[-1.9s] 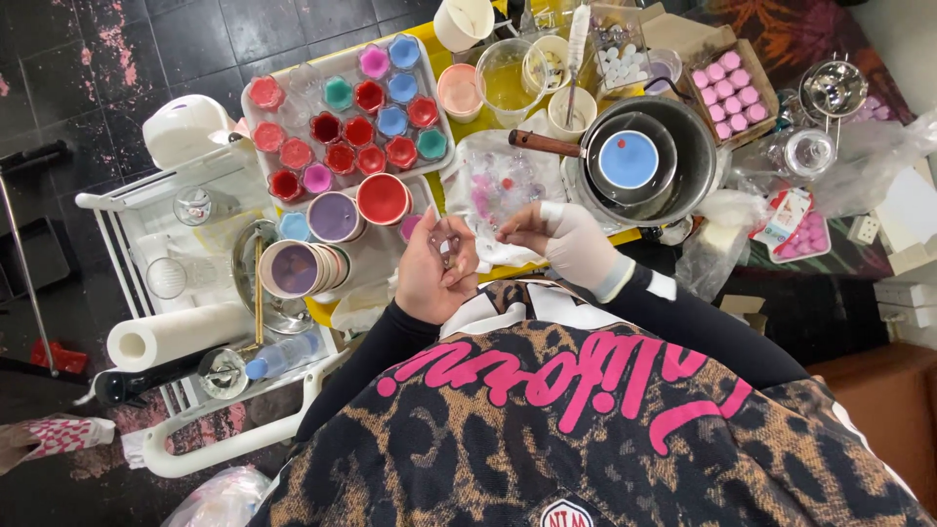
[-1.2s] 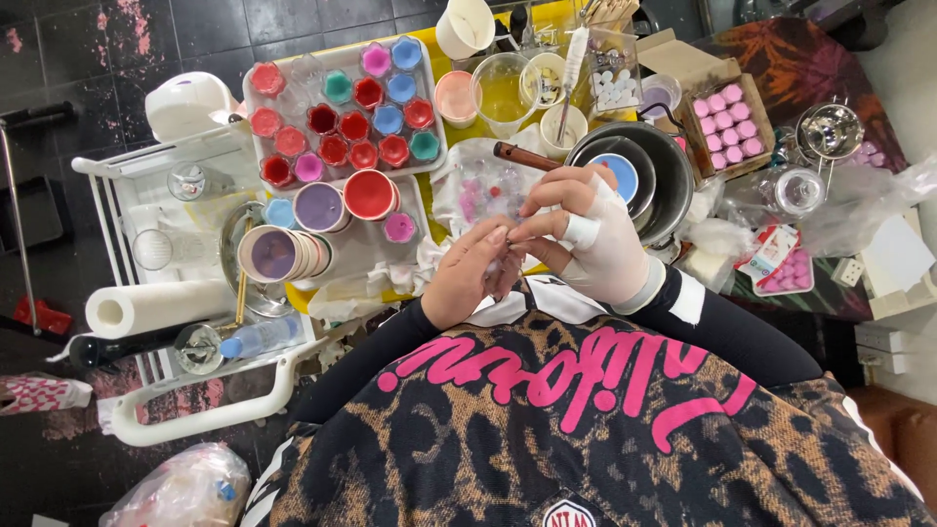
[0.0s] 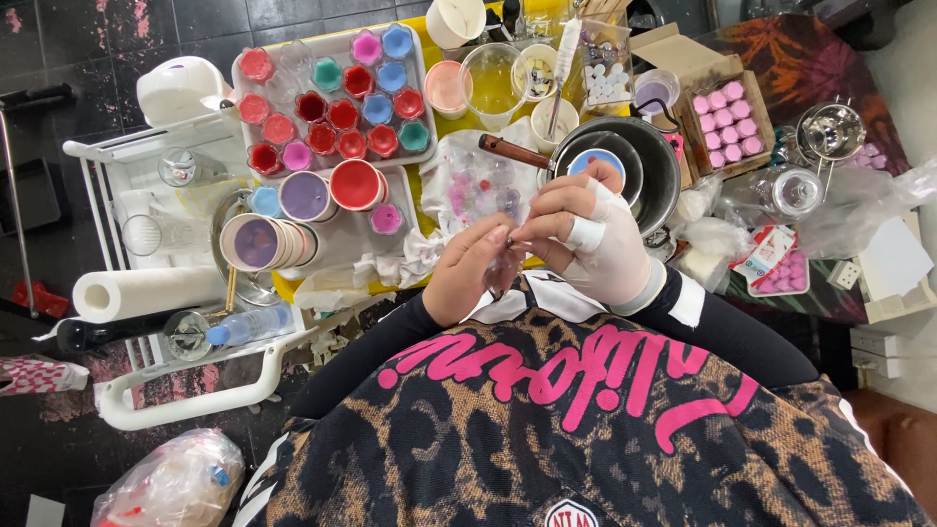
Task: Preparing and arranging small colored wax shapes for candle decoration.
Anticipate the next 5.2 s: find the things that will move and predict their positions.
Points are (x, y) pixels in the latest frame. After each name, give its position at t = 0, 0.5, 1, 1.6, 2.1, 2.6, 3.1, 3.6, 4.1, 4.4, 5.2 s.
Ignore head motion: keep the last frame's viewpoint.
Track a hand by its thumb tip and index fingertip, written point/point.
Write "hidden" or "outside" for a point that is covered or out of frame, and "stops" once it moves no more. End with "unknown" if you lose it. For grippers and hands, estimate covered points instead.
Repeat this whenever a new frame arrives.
small clear plastic candle cup: (502, 265) (501, 261) (494, 257) (494, 260) (496, 259) (498, 259) (495, 258) (485, 245) (481, 245) (482, 244) (485, 237)
short wick with metal base: (509, 240) (507, 235) (492, 257) (490, 258) (493, 257) (494, 256) (493, 254) hidden hidden hidden (481, 234)
left hand: (497, 230)/(515, 252) (496, 230)/(515, 244) (464, 199)/(507, 240) (462, 196)/(510, 241) (467, 196)/(512, 242) (469, 199)/(512, 244) (464, 201)/(510, 241) (446, 199)/(499, 225) (446, 201)/(499, 222) (445, 202)/(497, 223) (439, 197)/(490, 218)
right hand: (520, 246)/(524, 238) (516, 244)/(519, 234) (512, 262)/(507, 251) (504, 263)/(500, 259) (506, 265)/(501, 259) (509, 261)/(510, 259) (513, 264)/(503, 252) (501, 251)/(490, 237) (494, 250)/(480, 235) (490, 247)/(478, 234) (505, 253)/(500, 221)

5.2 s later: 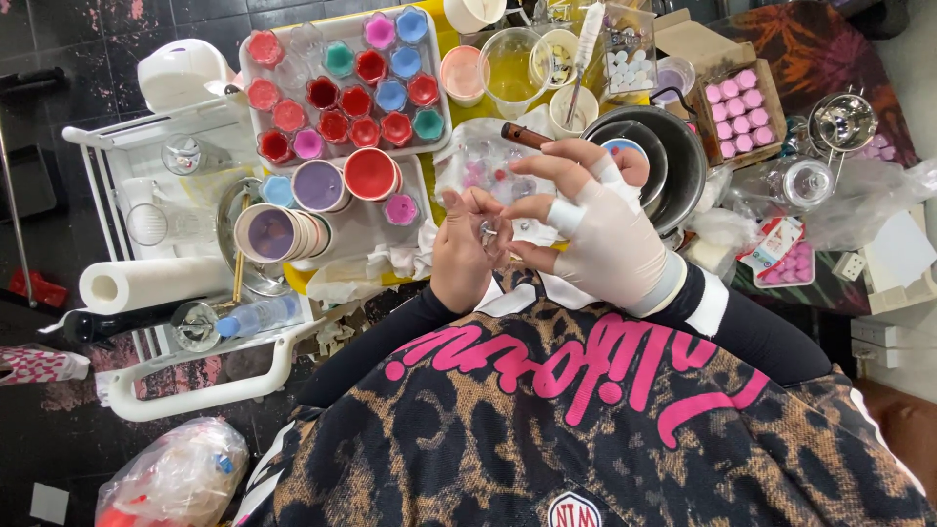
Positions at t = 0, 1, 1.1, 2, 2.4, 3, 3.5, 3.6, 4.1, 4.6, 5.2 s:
small clear plastic candle cup: (492, 234) (509, 235) (510, 237) (616, 208) (602, 225) (571, 229) (542, 232) (541, 233) (545, 227) hidden hidden
short wick with metal base: (488, 231) (507, 230) (507, 235) (610, 209) (596, 227) (565, 231) (538, 236) (537, 236) (542, 228) hidden hidden
left hand: (445, 193)/(497, 215) (463, 191)/(516, 213) (461, 193)/(516, 214) (503, 224)/(499, 217) (497, 241)/(497, 234) (493, 242)/(480, 241) (494, 219)/(485, 214) (486, 206)/(488, 198) (492, 203)/(492, 201) (488, 222)/(481, 218) (491, 231)/(489, 225)
right hand: (514, 252)/(509, 219) (524, 251)/(520, 240) (520, 257)/(517, 226) (602, 232)/(622, 174) (592, 247)/(602, 200) (563, 250)/(566, 209) (535, 253)/(530, 214) (533, 252)/(528, 216) (536, 241)/(535, 209) (521, 195)/(523, 170) (512, 194)/(512, 164)

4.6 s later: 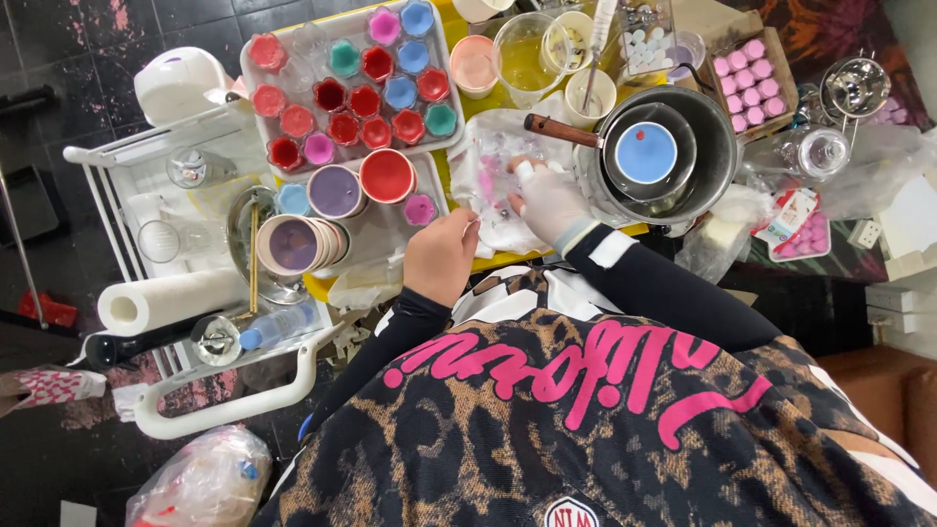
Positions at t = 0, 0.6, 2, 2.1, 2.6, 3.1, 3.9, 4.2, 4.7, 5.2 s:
small clear plastic candle cup: hidden hidden (474, 248) (474, 248) (454, 260) (459, 257) (461, 256) (462, 258) (460, 264) (458, 271)
left hand: (477, 226)/(470, 222) (480, 235)/(478, 229) (495, 265)/(473, 229) (495, 265)/(474, 234) (468, 270)/(454, 248) (475, 268)/(459, 244) (478, 268)/(462, 242) (480, 269)/(463, 242) (463, 263)/(464, 251) (448, 262)/(465, 257)
right hand: (512, 196)/(513, 170) (503, 195)/(501, 164) (578, 146)/(583, 135) (587, 76)/(599, 69) (578, 71)/(577, 63) (581, 62)/(569, 48) (568, 80)/(557, 56) (566, 83)/(560, 49) (573, 71)/(569, 63) (562, 55)/(562, 43)

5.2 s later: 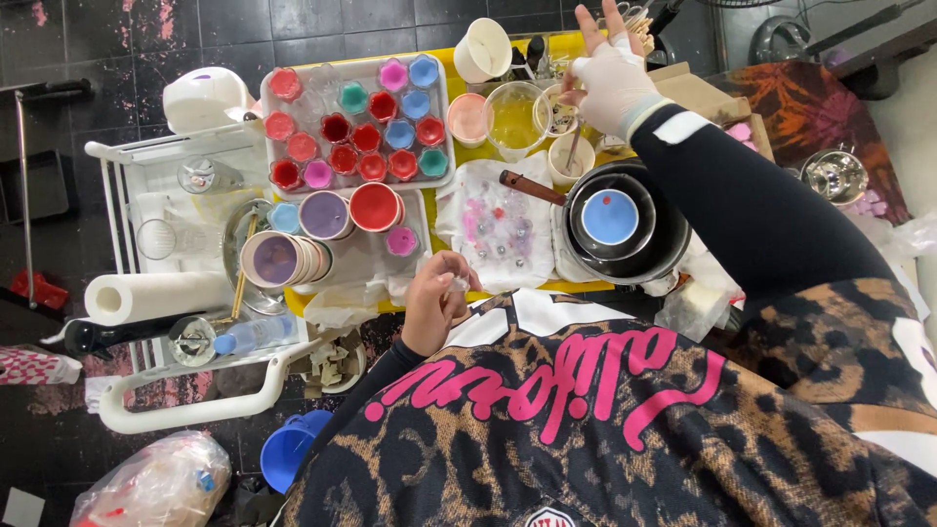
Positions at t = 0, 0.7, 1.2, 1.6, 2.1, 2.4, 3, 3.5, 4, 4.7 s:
small clear plastic candle cup: (455, 285) (506, 269) (508, 276) (505, 280) (509, 282) (509, 276) (518, 269) (514, 268) (513, 264) (517, 276)
small round wick sticker: hidden (531, 250) (527, 261) (519, 267) (526, 269) (531, 256) (540, 237) (515, 259) (510, 266) hidden
left hand: (447, 276)/(464, 273) (511, 245)/(520, 258) (515, 254)/(522, 271) (510, 256)/(521, 267) (514, 260)/(524, 271) (521, 255)/(525, 265) (522, 237)/(534, 258) (496, 214)/(528, 231) (487, 207)/(523, 235) (491, 262)/(545, 259)
right hand: (572, 100)/(573, 90) (535, 258)/(550, 244) (530, 272)/(536, 254) (527, 273)/(530, 258) (529, 280)/(541, 262) (543, 255)/(549, 245) (547, 237)/(556, 231) (532, 279)/(527, 270) (533, 261)/(549, 247) (534, 284)/(539, 270)

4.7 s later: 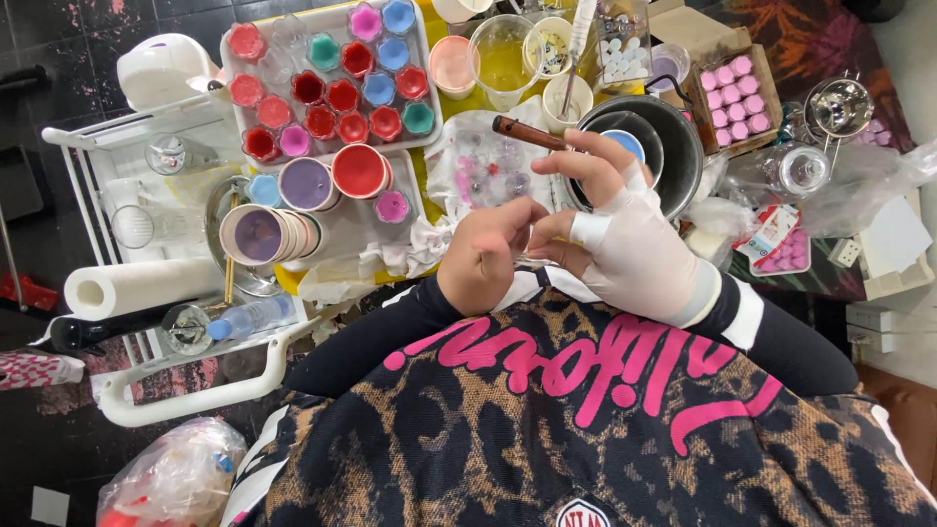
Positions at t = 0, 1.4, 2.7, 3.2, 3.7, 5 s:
small clear plastic candle cup: (518, 252) (514, 248) hidden hidden hidden (493, 229)
left hand: (490, 240)/(545, 230) (483, 255)/(537, 229) (506, 253)/(529, 223) (503, 253)/(529, 226) (507, 249)/(529, 226) (435, 186)/(497, 205)

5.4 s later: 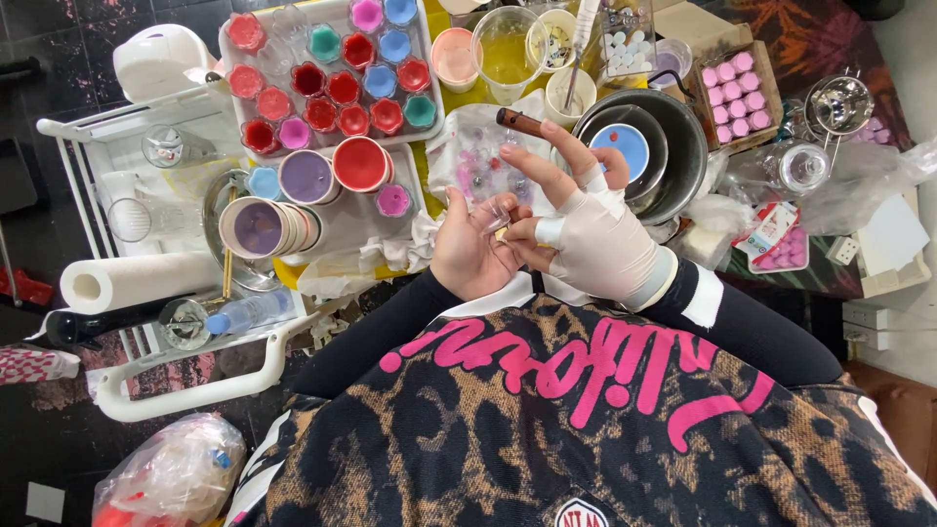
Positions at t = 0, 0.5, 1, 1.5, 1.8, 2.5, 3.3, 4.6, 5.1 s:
small clear plastic candle cup: (493, 224) (452, 232) (457, 237) (464, 242) (464, 242) (497, 243) (508, 237) (500, 258) (500, 258)
small round wick sticker: (501, 233) (449, 237) (457, 241) (465, 251) (465, 253) hidden hidden hidden hidden
short wick with metal base: hidden hidden hidden hidden hidden (509, 211) (514, 212) (500, 253) (499, 255)
left hand: (446, 183)/(506, 209) (396, 178)/(451, 214) (437, 194)/(464, 221) (445, 203)/(470, 233) (445, 207)/(469, 235) (496, 211)/(512, 230) (503, 209)/(513, 228) (451, 250)/(513, 237) (451, 246)/(514, 238)
right hand: (518, 249)/(521, 242) (562, 212)/(571, 204) (519, 235)/(515, 225) (513, 222)/(507, 210) (513, 229)/(510, 213) (520, 218)/(521, 219) (523, 227)/(527, 201) (520, 267)/(513, 251) (519, 267)/(512, 253)

